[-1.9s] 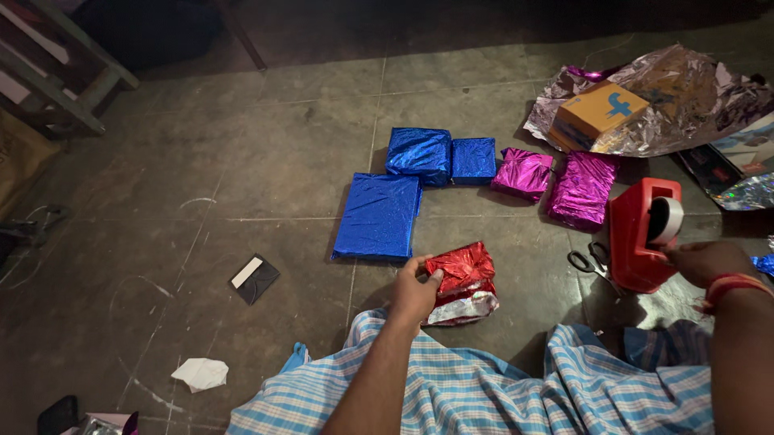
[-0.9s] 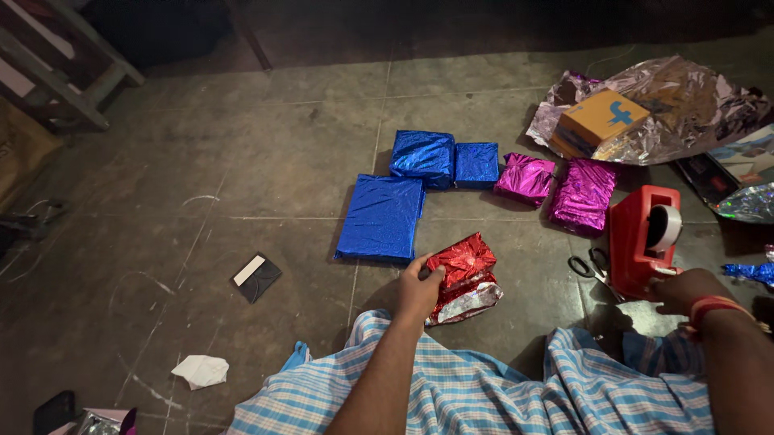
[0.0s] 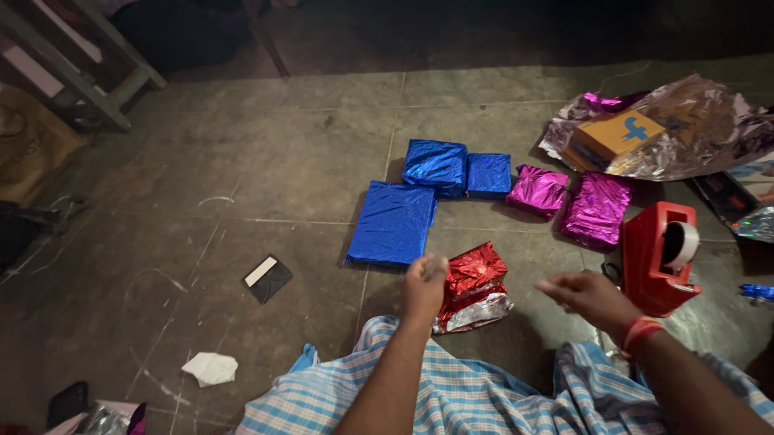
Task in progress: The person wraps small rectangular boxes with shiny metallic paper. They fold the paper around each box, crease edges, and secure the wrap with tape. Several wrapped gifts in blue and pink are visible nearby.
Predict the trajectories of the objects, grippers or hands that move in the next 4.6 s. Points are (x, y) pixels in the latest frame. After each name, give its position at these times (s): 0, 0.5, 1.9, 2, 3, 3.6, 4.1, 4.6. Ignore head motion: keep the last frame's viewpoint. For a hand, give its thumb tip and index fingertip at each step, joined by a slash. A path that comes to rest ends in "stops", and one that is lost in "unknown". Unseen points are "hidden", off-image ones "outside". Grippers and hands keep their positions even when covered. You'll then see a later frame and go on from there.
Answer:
strip of clear tape: (539, 285) (497, 284) (462, 278) (461, 277) hidden hidden hidden hidden
left hand: (447, 259)/(436, 255) (500, 288)/(501, 288) (463, 286)/(466, 291) (462, 284)/(465, 289) (462, 279)/(451, 294) (477, 289)/(457, 249) (437, 264)/(412, 259) (486, 301)/(435, 271)
right hand: (545, 288)/(544, 291) (513, 280)/(497, 280) (464, 274)/(468, 269) (462, 275)/(466, 269) (469, 264)/(470, 251) (527, 289)/(533, 278) (522, 302)/(522, 281) (512, 303)/(514, 299)

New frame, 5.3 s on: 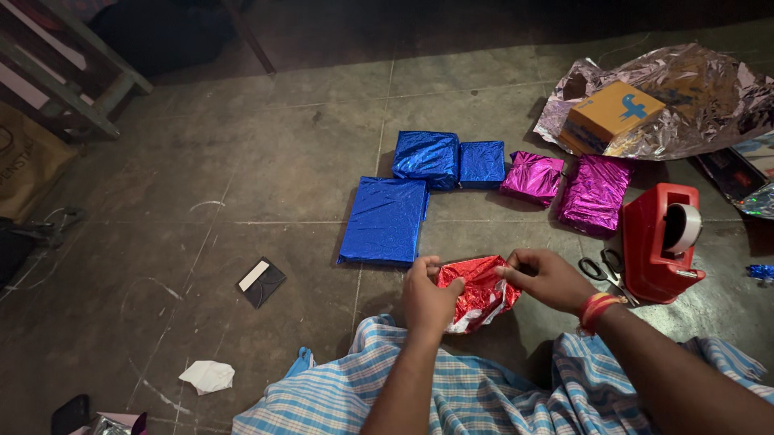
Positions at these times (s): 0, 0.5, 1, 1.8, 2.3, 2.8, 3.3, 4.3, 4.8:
box wrapped in red foil: (476, 291) (474, 277) (486, 261) (476, 270) (457, 260) (482, 281) (484, 282) (483, 298) (483, 297)
left hand: (459, 283)/(436, 262) (455, 259)/(439, 253) (464, 285)/(453, 251) (481, 292)/(452, 243) (476, 266)/(463, 265) (486, 275)/(445, 247) (467, 272)/(457, 260) (471, 282)/(461, 271) (480, 284)/(469, 264)
right hand: (501, 272)/(512, 280) (501, 284)/(491, 260) (518, 262)/(510, 249) (507, 257)/(499, 243) (482, 304)/(478, 260) (497, 282)/(495, 264) (520, 285)/(510, 259) (498, 292)/(492, 281) (492, 287)/(491, 276)

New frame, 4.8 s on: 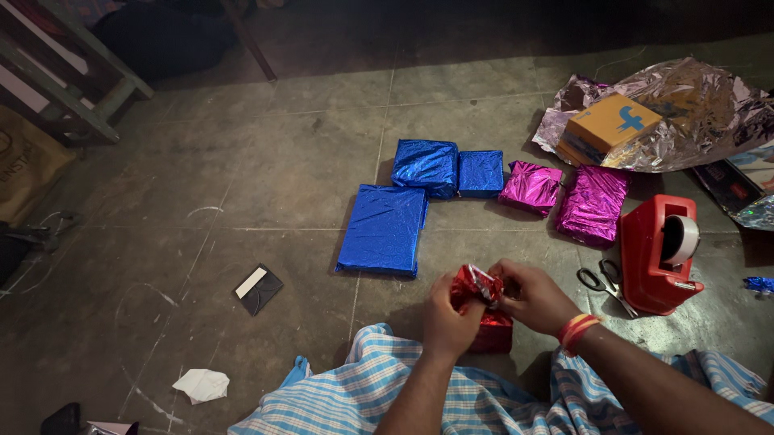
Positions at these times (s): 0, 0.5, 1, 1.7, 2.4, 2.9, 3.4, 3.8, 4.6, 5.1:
box wrapped in red foil: (484, 309) (486, 316) (495, 324) (491, 320) (493, 318) (494, 324) (491, 332) stops
left hand: (481, 297)/(470, 276) (480, 296)/(475, 286) (495, 305)/(486, 296) (491, 303)/(486, 293) (491, 304)/(483, 286) (489, 306)/(484, 289) (485, 302)/(484, 294) (486, 307)/(486, 294) (494, 310)/(492, 295) (495, 304)/(487, 290)
right hand: (493, 299)/(492, 288) (498, 302)/(492, 293) (500, 275)/(495, 270) (508, 308)/(497, 290) (497, 299)/(490, 287) (500, 301)/(490, 287) (505, 300)/(492, 296) (495, 304)/(483, 284) (517, 300)/(499, 287) (503, 302)/(484, 290)

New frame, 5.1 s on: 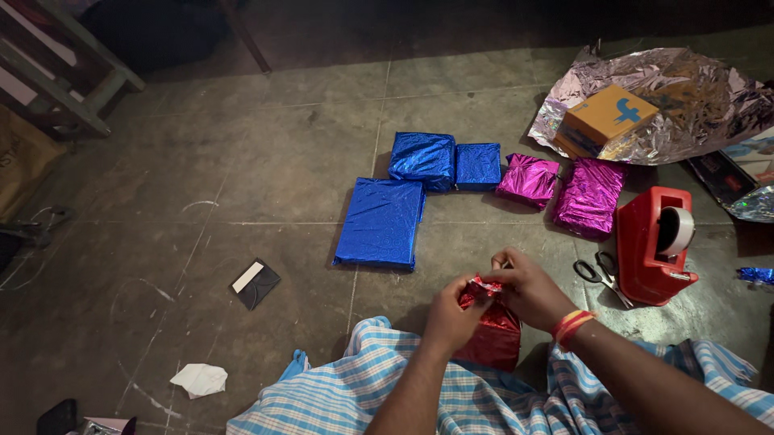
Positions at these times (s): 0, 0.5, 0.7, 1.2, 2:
left hand: (492, 295)/(484, 281) (494, 296)/(489, 283) (510, 316)/(492, 283) (518, 331)/(480, 272) (511, 308)/(482, 267)
right hand: (500, 293)/(481, 281) (494, 296)/(494, 284) (496, 293)/(490, 283) (500, 293)/(494, 279) (514, 246)/(492, 249)

